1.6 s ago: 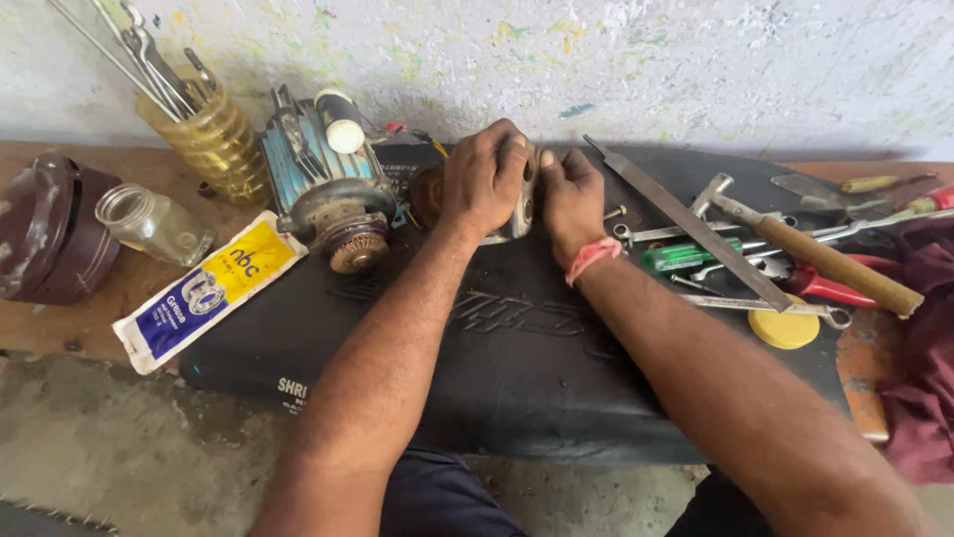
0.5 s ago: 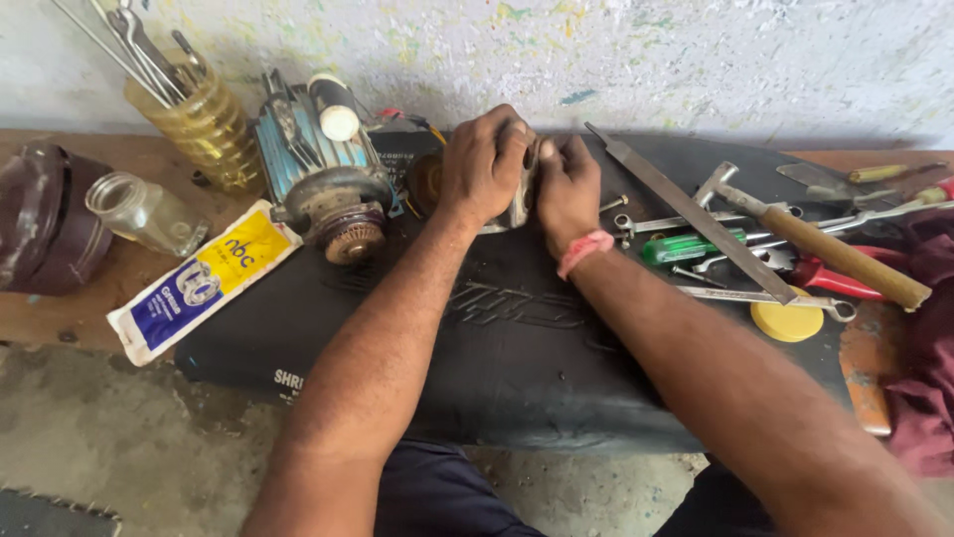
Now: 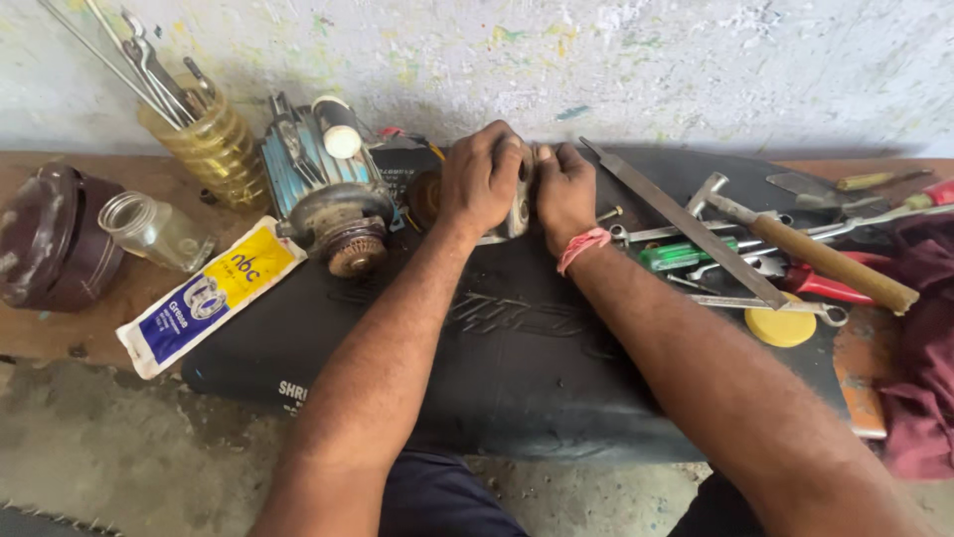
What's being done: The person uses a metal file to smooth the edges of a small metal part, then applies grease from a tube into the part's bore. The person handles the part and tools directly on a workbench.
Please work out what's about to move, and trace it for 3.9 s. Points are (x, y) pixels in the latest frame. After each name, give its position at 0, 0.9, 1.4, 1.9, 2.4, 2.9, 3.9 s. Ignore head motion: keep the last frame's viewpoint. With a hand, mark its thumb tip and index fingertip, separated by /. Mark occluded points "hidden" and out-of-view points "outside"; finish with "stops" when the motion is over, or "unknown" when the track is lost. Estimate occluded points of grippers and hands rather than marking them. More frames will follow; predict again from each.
cast metal flanged housing: (499, 201) (502, 185) (530, 209) (481, 157) (474, 144) (498, 153) (498, 161)
left hand: (514, 135)/(516, 149) (462, 136)/(515, 135) (504, 166)/(547, 164) (459, 118)/(491, 126) (448, 103)/(492, 122) (439, 95)/(494, 118) (576, 220)/(567, 211)
right hand: (536, 141)/(528, 149) (628, 146)/(633, 143) (615, 117)/(630, 115) (457, 239)/(495, 133) (457, 230)/(493, 120) (483, 272)/(487, 199) (712, 108)/(712, 112)

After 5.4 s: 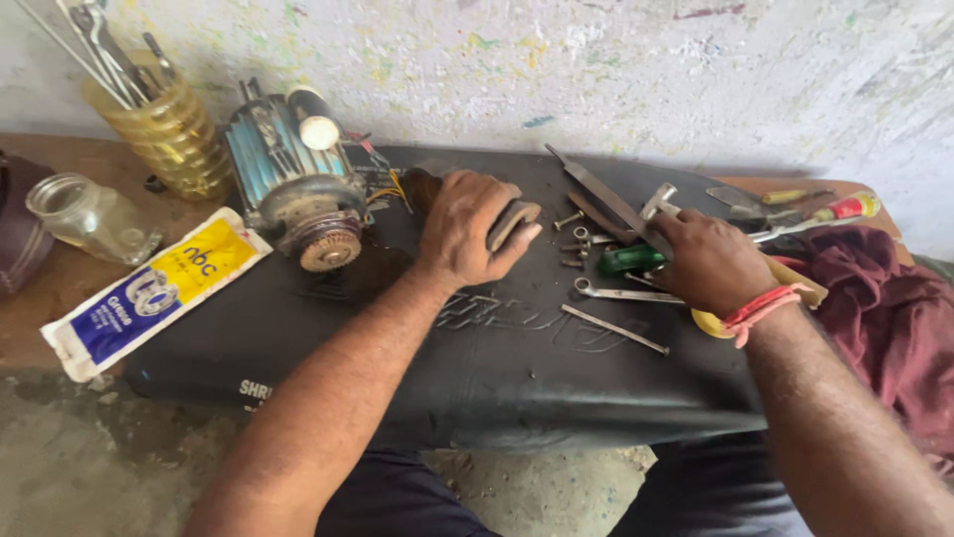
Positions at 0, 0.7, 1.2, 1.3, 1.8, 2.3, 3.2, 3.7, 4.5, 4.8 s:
cast metal flanged housing: (495, 216) (497, 215) (498, 216) (498, 215) (496, 213) (496, 212) (495, 245) stops
long flat metal file: (626, 213) (761, 152) (747, 218) (751, 224) (777, 233) stops
green-handled screwdriver: (630, 260) (630, 260) (630, 260) (630, 260) (629, 259) (669, 285) (640, 280) stops
small bronze bushing: hidden hidden hidden hidden hidden (613, 251) (601, 203) (593, 168) (546, 139) (547, 138)
small silver metal ring: hidden hidden hidden hidden hidden (628, 262) hidden hidden (596, 145) (589, 145)
left hand: (536, 228)/(517, 199) (534, 219)/(516, 195) (535, 215)/(516, 192) (533, 217)/(515, 193) (531, 213)/(510, 190) (532, 212)/(512, 190) (532, 231)/(523, 191) (570, 195)/(585, 145) (547, 158)/(540, 133) (545, 155)/(545, 134)
right hand: (654, 273)/(654, 227) (791, 227)/(800, 174) (800, 262)/(800, 230) (802, 257)/(798, 232) (649, 278)/(633, 241) (661, 300)/(652, 270) (617, 258)/(613, 247) (604, 178)/(603, 165) (595, 153)/(593, 139) (587, 154)/(578, 139)

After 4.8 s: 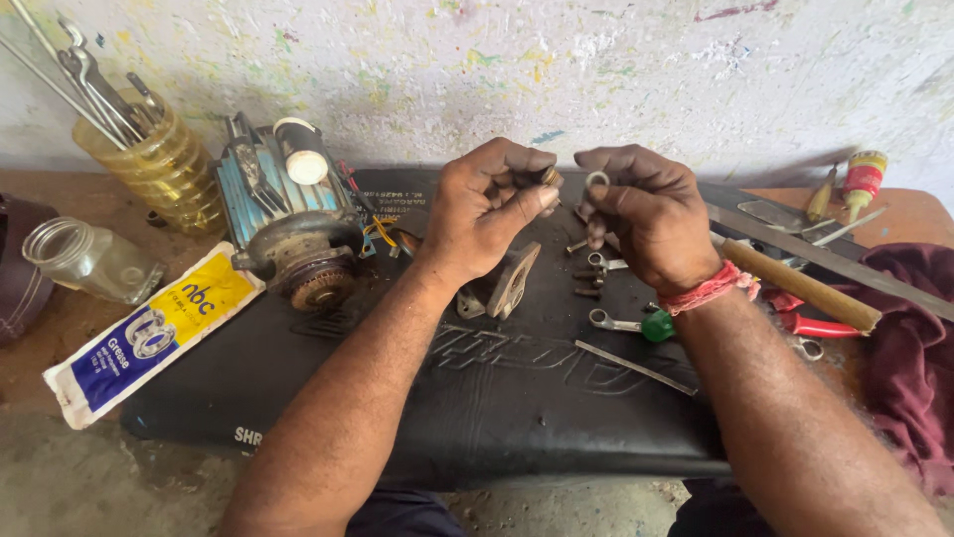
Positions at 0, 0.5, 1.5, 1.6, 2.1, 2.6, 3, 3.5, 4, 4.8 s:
small bronze bushing: (549, 176) (549, 181) (554, 196) (556, 199) (564, 200) (571, 206) (566, 206) (548, 190) (549, 184) (554, 203)
small silver metal ring: (598, 182) (581, 188) hidden hidden (568, 201) (577, 206) (577, 201) (577, 195) (577, 190) (561, 203)
left hand: (548, 193)/(547, 169) (546, 193)/(549, 167) (556, 213)/(550, 186) (554, 213)/(549, 193) (553, 213)/(554, 195) (569, 220)/(569, 196) (567, 216)/(558, 201) (537, 194)/(546, 175) (542, 193)/(554, 172) (546, 205)/(561, 165)
right hand: (597, 189)/(586, 172) (593, 186)/(583, 189) (572, 207)/(584, 194) (567, 220)/(575, 202) (576, 211)/(580, 210) (588, 201)/(592, 201) (582, 217)/(585, 211) (576, 204)/(591, 196) (582, 204)/(585, 188) (563, 220)/(569, 208)

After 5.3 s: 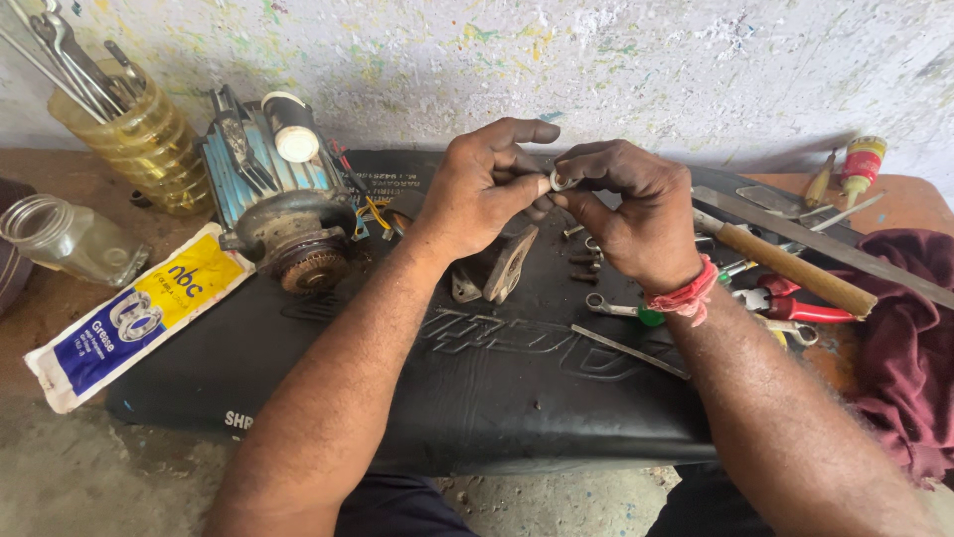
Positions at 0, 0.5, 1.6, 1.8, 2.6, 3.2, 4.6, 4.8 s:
small bronze bushing: (550, 180) (557, 173) (559, 174) stops
left hand: (540, 181)/(554, 132) (543, 178)/(548, 136) (550, 176)/(552, 161) (554, 180)/(552, 166) (557, 178)/(550, 171) (557, 182)/(556, 172) (561, 185)/(567, 169) (559, 188)/(560, 174)
right hand: (559, 201)/(565, 182) (557, 194)/(568, 167) (557, 190)/(573, 166) (556, 194)/(568, 162) (575, 180)/(571, 165) (572, 187)/(585, 178) (582, 176)/(576, 173) (584, 176)/(576, 172)

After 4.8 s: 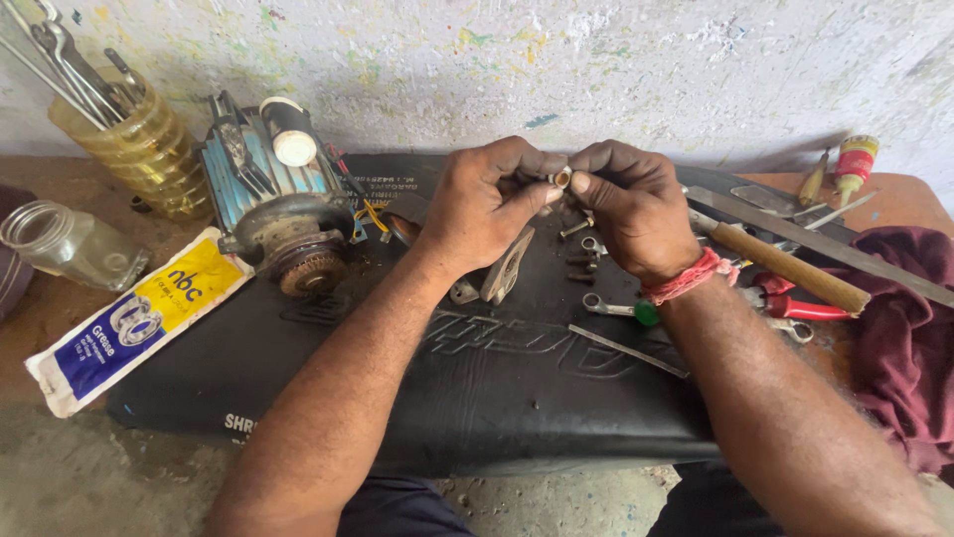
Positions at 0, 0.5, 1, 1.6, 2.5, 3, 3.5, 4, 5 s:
small bronze bushing: (560, 178) (558, 186) (551, 192) (556, 271) (566, 281) stops
yellow and blue grease tube: (139, 319) (139, 319) (139, 319) (139, 319) (107, 338) (21, 355) (479, 286) (517, 288) (516, 322)
left hand: (554, 188)/(555, 175) (550, 192)/(555, 180) (544, 184)/(549, 180) (364, 214)/(342, 189) (212, 322)/(196, 296) (136, 271)/(65, 297) (450, 202)/(445, 186) (536, 225)/(543, 199) (529, 226)/(525, 214)
right hand: (579, 176)/(571, 172) (569, 191)/(566, 182) (556, 208)/(557, 199) (564, 264)/(553, 260) (550, 216)/(549, 195) (553, 206)/(552, 190) (596, 236)/(542, 194) (551, 216)/(566, 169) (541, 245)/(548, 143)

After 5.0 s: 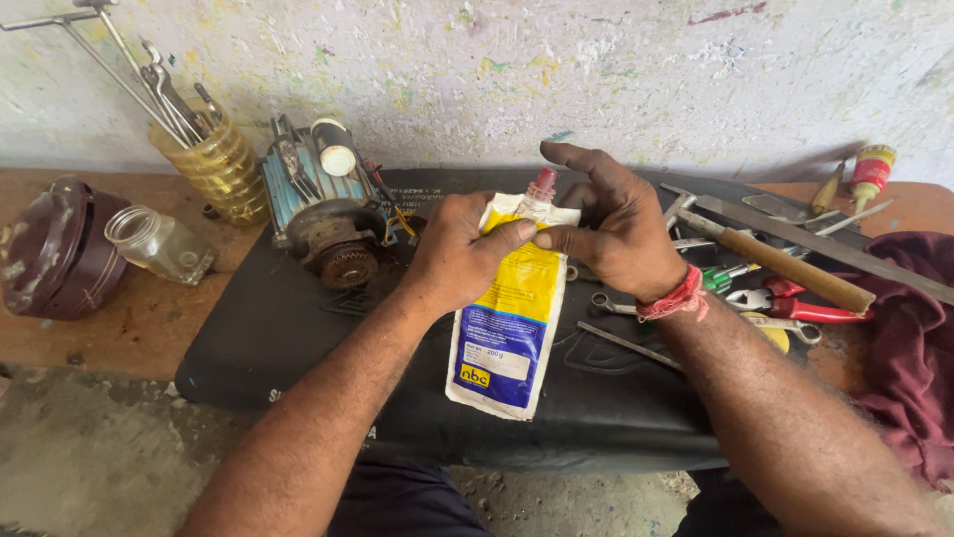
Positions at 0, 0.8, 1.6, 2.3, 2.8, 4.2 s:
cast metal flanged housing: (481, 264) (481, 264) (481, 264) (481, 264) (508, 224) (502, 216)
yellow and blue grease tube: (511, 304) (512, 309) (238, 333) (245, 354) stops
left hand: (530, 226)/(528, 216) (527, 231)/(532, 225) (212, 254)/(225, 239) (490, 334)/(469, 228) (546, 234)/(519, 182) (543, 215)/(513, 200)
right hand: (541, 243)/(546, 154) (534, 247)/(539, 170) (582, 178)/(609, 134) (573, 214)/(566, 186) (553, 276)/(550, 220) (542, 285)/(549, 229)

